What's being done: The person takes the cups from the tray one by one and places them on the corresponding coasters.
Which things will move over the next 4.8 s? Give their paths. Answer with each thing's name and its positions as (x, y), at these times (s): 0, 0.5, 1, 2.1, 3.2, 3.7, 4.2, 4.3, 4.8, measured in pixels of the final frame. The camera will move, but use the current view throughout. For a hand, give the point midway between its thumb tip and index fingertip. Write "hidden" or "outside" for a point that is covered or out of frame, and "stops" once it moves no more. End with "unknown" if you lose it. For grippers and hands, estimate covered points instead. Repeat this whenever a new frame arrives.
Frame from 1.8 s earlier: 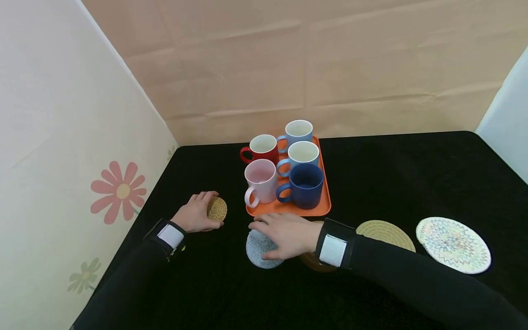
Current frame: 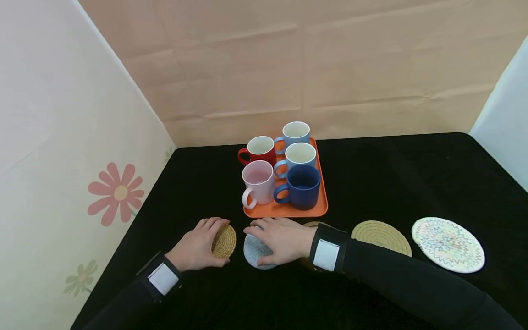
pink mug: (259, 182) (259, 182) (259, 182) (259, 182) (259, 183) (260, 182) (256, 182) (254, 181) (235, 192)
left hand: (231, 243) (232, 245) (232, 245) (250, 193) (257, 197) (251, 198) (252, 199) (248, 200) (227, 217)

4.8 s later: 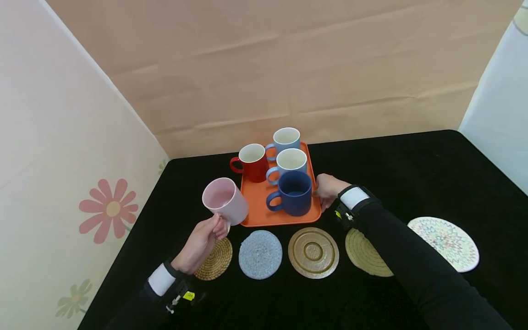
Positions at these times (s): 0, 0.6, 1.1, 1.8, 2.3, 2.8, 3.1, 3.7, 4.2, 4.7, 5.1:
pink mug: (225, 202) (213, 223) (199, 238) (200, 245) stops
left hand: (219, 227) (205, 253) (191, 272) (192, 278) (193, 277) (199, 274) (200, 270) (195, 207) (274, 196) (284, 199) (292, 215)

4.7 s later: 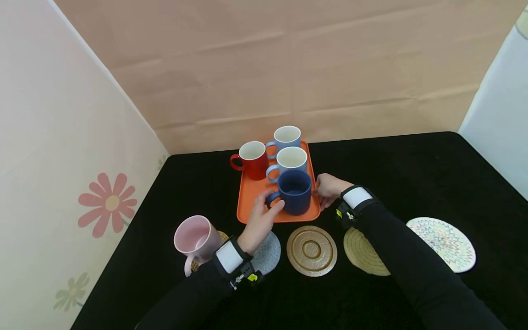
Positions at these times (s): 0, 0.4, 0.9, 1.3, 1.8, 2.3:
dark blue mug: (295, 192) (293, 196) (289, 196) (280, 197) (259, 220) (252, 235)
left hand: (283, 197) (291, 213) (286, 215) (280, 220) (261, 247) (253, 266)

